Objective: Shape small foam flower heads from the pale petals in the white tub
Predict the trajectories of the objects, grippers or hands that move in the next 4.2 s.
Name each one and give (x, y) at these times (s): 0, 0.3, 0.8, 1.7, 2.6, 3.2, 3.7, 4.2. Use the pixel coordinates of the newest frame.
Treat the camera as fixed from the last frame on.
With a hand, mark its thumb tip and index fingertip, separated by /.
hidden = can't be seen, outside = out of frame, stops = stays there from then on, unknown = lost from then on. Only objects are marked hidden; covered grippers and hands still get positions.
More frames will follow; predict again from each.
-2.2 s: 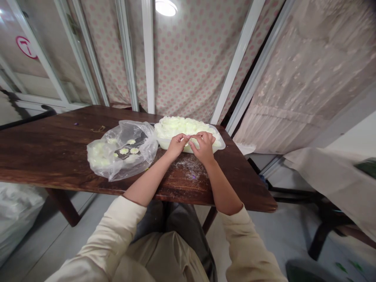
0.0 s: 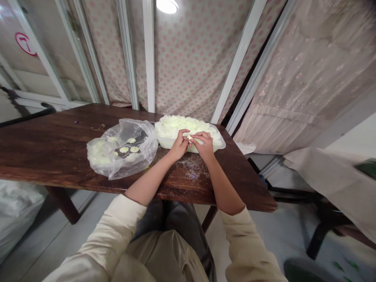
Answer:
left hand: (189, 138)/(189, 133) (189, 139)/(190, 133) (190, 137)/(189, 133) (192, 137)/(191, 133) (193, 141)/(195, 137) (195, 144)/(194, 141) (194, 142)/(192, 141) (196, 145)/(196, 143)
right hand: (191, 139)/(190, 137) (191, 138)/(191, 140) (191, 138)/(191, 137) (194, 136)/(195, 141) (196, 135)/(198, 142) (195, 136)/(196, 143) (194, 136)/(199, 145) (195, 136)/(199, 145)

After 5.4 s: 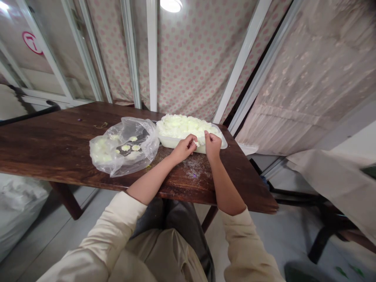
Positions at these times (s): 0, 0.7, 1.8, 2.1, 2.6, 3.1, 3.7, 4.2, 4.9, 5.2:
small pale yellow foam flower head: (196, 143) (192, 141) (193, 139) (188, 140) (186, 141) (183, 140) (182, 139) (182, 139) (173, 133) hidden
left hand: (195, 145)/(196, 143) (193, 142)/(193, 141) (194, 142)/(195, 136) (186, 143)/(189, 141) (197, 141)/(191, 142) (191, 137)/(187, 141) (189, 136)/(186, 140) (190, 138)/(187, 132) (178, 132)/(174, 124) (179, 134)/(174, 127)
right hand: (206, 131)/(210, 143) (201, 137)/(202, 135) (198, 136)/(198, 140) (199, 136)/(199, 141) (198, 137)/(199, 143) (194, 138)/(194, 141) (208, 132)/(205, 140) (219, 134)/(218, 135) stops

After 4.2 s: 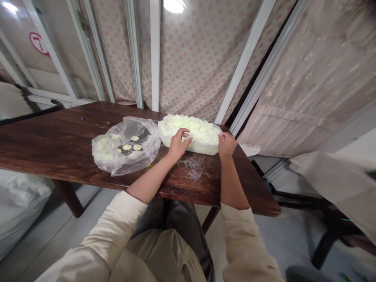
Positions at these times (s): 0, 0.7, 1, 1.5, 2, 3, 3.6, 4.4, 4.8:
small pale yellow foam flower head: (184, 139) (174, 133) hidden hidden hidden hidden hidden (191, 139) (192, 138)
left hand: (191, 138)/(189, 132) (179, 132)/(176, 124) (181, 134)/(176, 127) (176, 133)/(177, 127) (180, 135)/(177, 128) (172, 132)/(172, 131) (176, 133)/(173, 127) unknown
right hand: (221, 134)/(220, 136) (222, 135)/(218, 134) (222, 135)/(218, 134) (222, 135)/(217, 135) (222, 135)/(217, 135) (221, 135)/(216, 135) (220, 135)/(216, 136) (190, 145)/(191, 141) (195, 139)/(193, 141)

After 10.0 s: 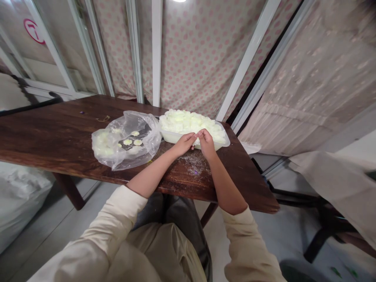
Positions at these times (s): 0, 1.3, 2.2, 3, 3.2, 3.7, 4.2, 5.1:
small pale yellow foam flower head: (197, 139) (196, 137) (169, 126) (180, 130) (182, 130) (190, 133) (192, 133) (195, 135)
left hand: (199, 135)/(196, 143) (198, 132)/(194, 140) (174, 126)/(173, 126) (172, 123)/(169, 118) (169, 121)/(164, 113) (193, 133)/(191, 131) (194, 132)/(189, 132) (180, 120)/(200, 124)
right hand: (198, 132)/(199, 137) (200, 131)/(200, 139) (208, 130)/(201, 139) (204, 132)/(198, 141) (204, 131)/(198, 141) (198, 135)/(194, 142) (193, 137)/(193, 133) (193, 137)/(194, 128)

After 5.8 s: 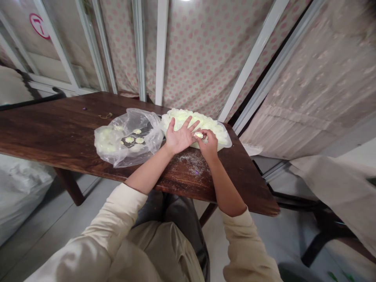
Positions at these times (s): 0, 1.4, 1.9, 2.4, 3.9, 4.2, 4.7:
small pale yellow foam flower head: (199, 135) (184, 146) (188, 139) (188, 140) (187, 140) (183, 145) (190, 139)
left hand: (179, 117)/(196, 117) (171, 117)/(186, 110) (172, 118)/(188, 111) (173, 118)/(188, 111) (177, 118)/(197, 116) (178, 118)/(199, 118) (177, 118)/(199, 119)
right hand: (195, 136)/(197, 134) (183, 148)/(186, 146) (184, 144)/(188, 143) (184, 144)/(188, 143) (185, 143)/(187, 143) (182, 147)/(185, 145) (185, 144)/(190, 145)

